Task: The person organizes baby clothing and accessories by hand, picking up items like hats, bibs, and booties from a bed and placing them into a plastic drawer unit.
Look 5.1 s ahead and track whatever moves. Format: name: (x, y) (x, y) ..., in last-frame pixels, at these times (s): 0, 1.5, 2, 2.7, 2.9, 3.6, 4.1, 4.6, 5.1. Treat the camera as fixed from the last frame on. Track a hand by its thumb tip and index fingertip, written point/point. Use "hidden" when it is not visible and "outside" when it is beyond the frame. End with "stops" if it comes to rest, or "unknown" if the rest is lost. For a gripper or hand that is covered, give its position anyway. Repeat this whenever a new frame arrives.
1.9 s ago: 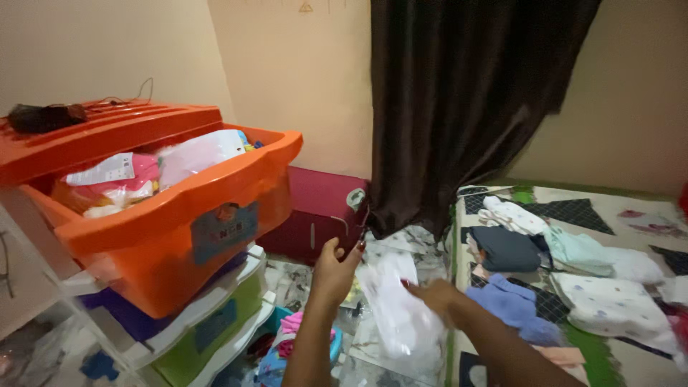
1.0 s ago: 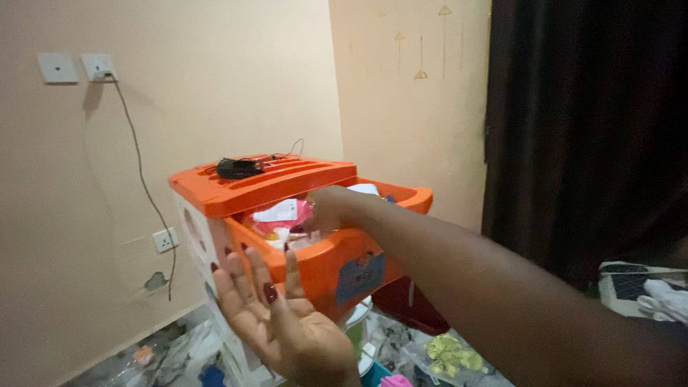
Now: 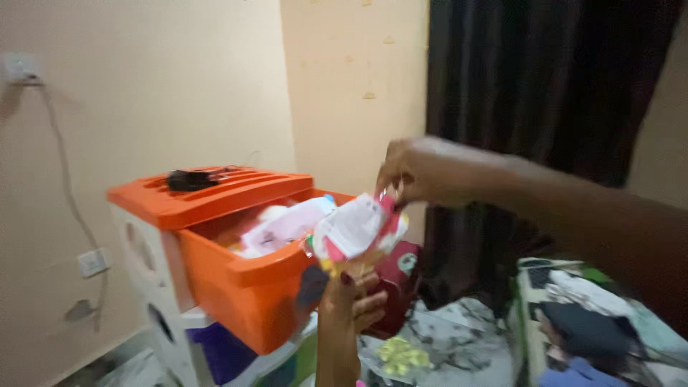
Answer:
clear packet of red, green and yellow baby items: (357, 233) (482, 317) (483, 349) (477, 349) (485, 353) (486, 351) (480, 368) (493, 330) (482, 317)
left hand: (344, 283)/(360, 274) (499, 348)/(444, 279) (465, 322)/(466, 307) (436, 311)/(441, 297) (440, 317)/(440, 302) (453, 321)/(442, 308) (464, 332)/(452, 300) (461, 339)/(459, 324) (442, 315)/(444, 319)
right hand: (395, 209)/(381, 198) (491, 266)/(485, 273) (495, 300)/(478, 267) (501, 299)/(488, 294) (519, 302)/(506, 296) (544, 283)/(513, 292) (493, 356)/(474, 327) (510, 320)/(503, 306) (509, 304)/(496, 301)

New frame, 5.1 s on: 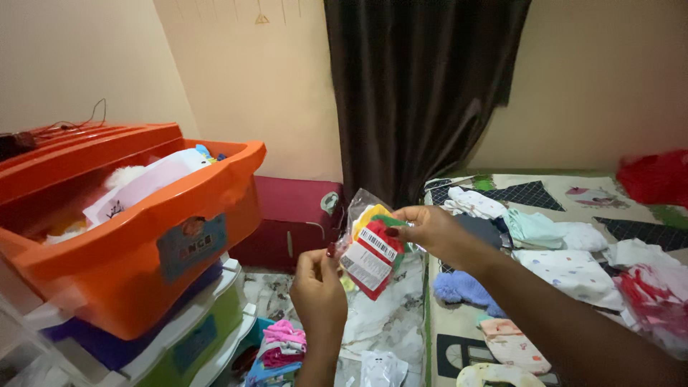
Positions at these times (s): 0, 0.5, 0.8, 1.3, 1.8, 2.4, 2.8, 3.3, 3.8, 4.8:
clear packet of red, green and yellow baby items: (371, 247) (372, 268) (354, 277) (343, 288) (364, 306) hidden hidden hidden hidden hidden
flat pale pink packet: (145, 186) (145, 186) (145, 186) (145, 186) (145, 186) (110, 195) (89, 191) (198, 115) hidden hidden
cream knit pom-pom hat: (125, 175) (125, 175) (125, 175) (125, 175) (125, 175) (125, 175) (125, 175) (125, 175) (125, 175) (92, 133)
pink knit pom-pom hat: hidden hidden hidden hidden hidden hidden hidden outside outside (53, 181)
left hand: (328, 255)/(332, 258) (290, 252)/(299, 253) (333, 253)/(342, 263) (307, 250)/(327, 268) (287, 249)/(293, 248) (77, 257)/(27, 238) (37, 284)/(13, 254) (46, 277)/(3, 248) outside outside
right hand: (389, 231)/(381, 230) (379, 249)/(374, 242) (354, 268)/(351, 253) (368, 271)/(354, 278) (391, 297)/(379, 285) (169, 173)/(179, 161) (147, 198)/(179, 183) (244, 93)/(239, 80) (189, 147)/(197, 139) (123, 166)/(126, 162)

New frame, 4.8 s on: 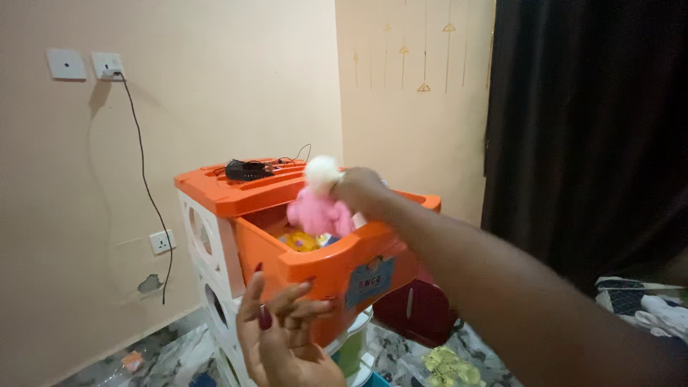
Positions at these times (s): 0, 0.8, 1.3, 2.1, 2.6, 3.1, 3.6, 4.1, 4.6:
cream knit pom-pom hat: (326, 175) outside outside outside outside outside outside outside outside
pink knit pom-pom hat: (318, 212) outside outside outside outside stops
bright blue hat with yellow flower: hidden (594, 233) outside outside stops
white cloth with straps: hidden (657, 297) outside outside outside outside hidden outside outside
left hand: (265, 315)/(260, 283) (488, 309)/(491, 293) outside outside outside outside outside outside outside
right hand: (336, 204)/(336, 200) outside outside outside outside outside outside outside outside

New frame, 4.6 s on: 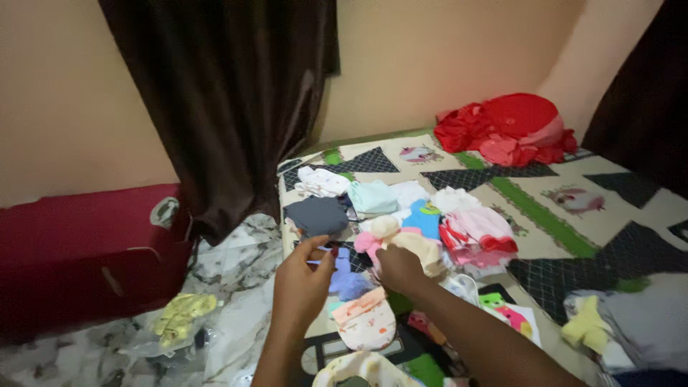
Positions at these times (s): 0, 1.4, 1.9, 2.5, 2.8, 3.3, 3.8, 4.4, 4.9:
cream knit pom-pom hat: (411, 250) (378, 298) (374, 303) (378, 303) (380, 312) (379, 308) (368, 317) (360, 306) (370, 318)
left hand: (333, 253)/(326, 242) (368, 285)/(369, 277) (361, 289)/(358, 293) (353, 290)/(333, 284) (351, 303)/(358, 302) (350, 297)/(350, 308) (336, 294)/(337, 308) (321, 287)/(321, 300) (344, 297)/(344, 312)
right hand: (381, 270)/(381, 260) (391, 308)/(389, 293) (405, 295)/(394, 288) (403, 295)/(389, 278) (404, 294)/(388, 282) (391, 298)/(386, 282) (398, 312)/(391, 311) (412, 288)/(407, 295) (420, 270)/(420, 277)

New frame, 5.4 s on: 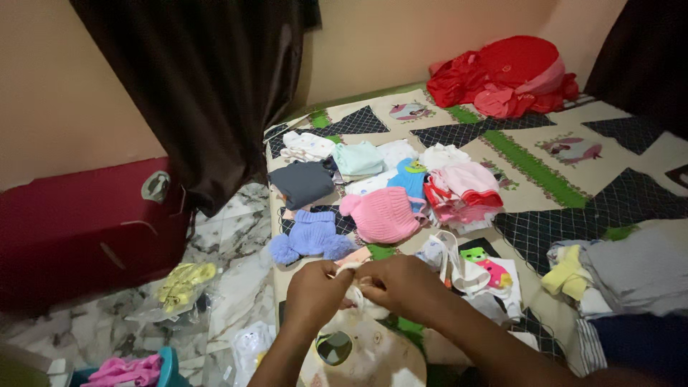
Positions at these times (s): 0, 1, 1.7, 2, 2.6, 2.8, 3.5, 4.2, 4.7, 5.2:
left hand: (350, 271)/(345, 284) (349, 270)/(341, 290) (347, 268)/(337, 290) (346, 266)/(335, 290) (347, 266)/(339, 287) (344, 263)/(340, 285) (336, 254)/(338, 274) (350, 262)/(345, 284) (342, 259)/(338, 275) (336, 263)/(329, 282)
right hand: (364, 290)/(368, 285) (380, 293)/(378, 277) (388, 298)/(360, 279) (388, 269)/(374, 258) (384, 314)/(366, 283) (376, 293)/(371, 281) (360, 325)/(377, 313) (375, 255)/(375, 257) (385, 310)/(371, 291) (355, 318)/(353, 280)

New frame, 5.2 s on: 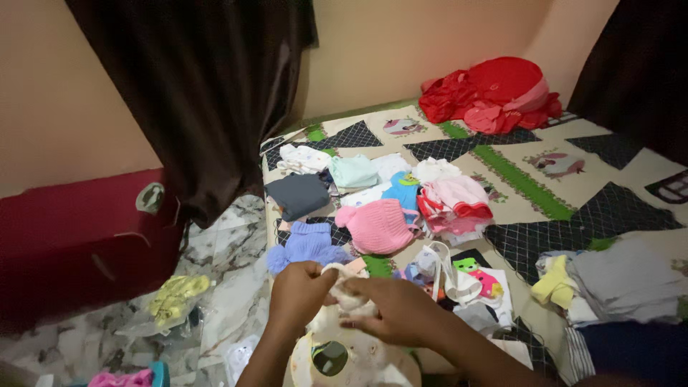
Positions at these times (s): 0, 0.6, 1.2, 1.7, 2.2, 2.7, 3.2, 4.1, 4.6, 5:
cream knit pom-pom hat: (344, 292) (339, 290) (340, 296) (351, 301) (365, 276) (317, 300) (312, 237) (313, 232) (301, 238) (301, 238)
pink knit pom-pom hat: (377, 226) (377, 226) (377, 226) (377, 226) (377, 226) (377, 226) (377, 226) (368, 201) (365, 242) (357, 300)
left hand: (332, 273)/(326, 292) (326, 267)/(324, 285) (331, 268)/(328, 284) (339, 273)/(325, 278) (342, 263)/(353, 255) (299, 275)/(303, 286) (297, 236)/(279, 215) (320, 228)/(309, 214) (355, 258)/(349, 246) (341, 277)/(345, 273)
right hand: (351, 327)/(348, 289) (375, 315)/(338, 278) (354, 316)/(359, 296) (363, 280)/(365, 272) (367, 227)/(365, 210) (325, 276)/(342, 281) (320, 216)/(327, 226) (370, 218)/(369, 206) (378, 222)/(365, 203) (367, 269)/(364, 242)

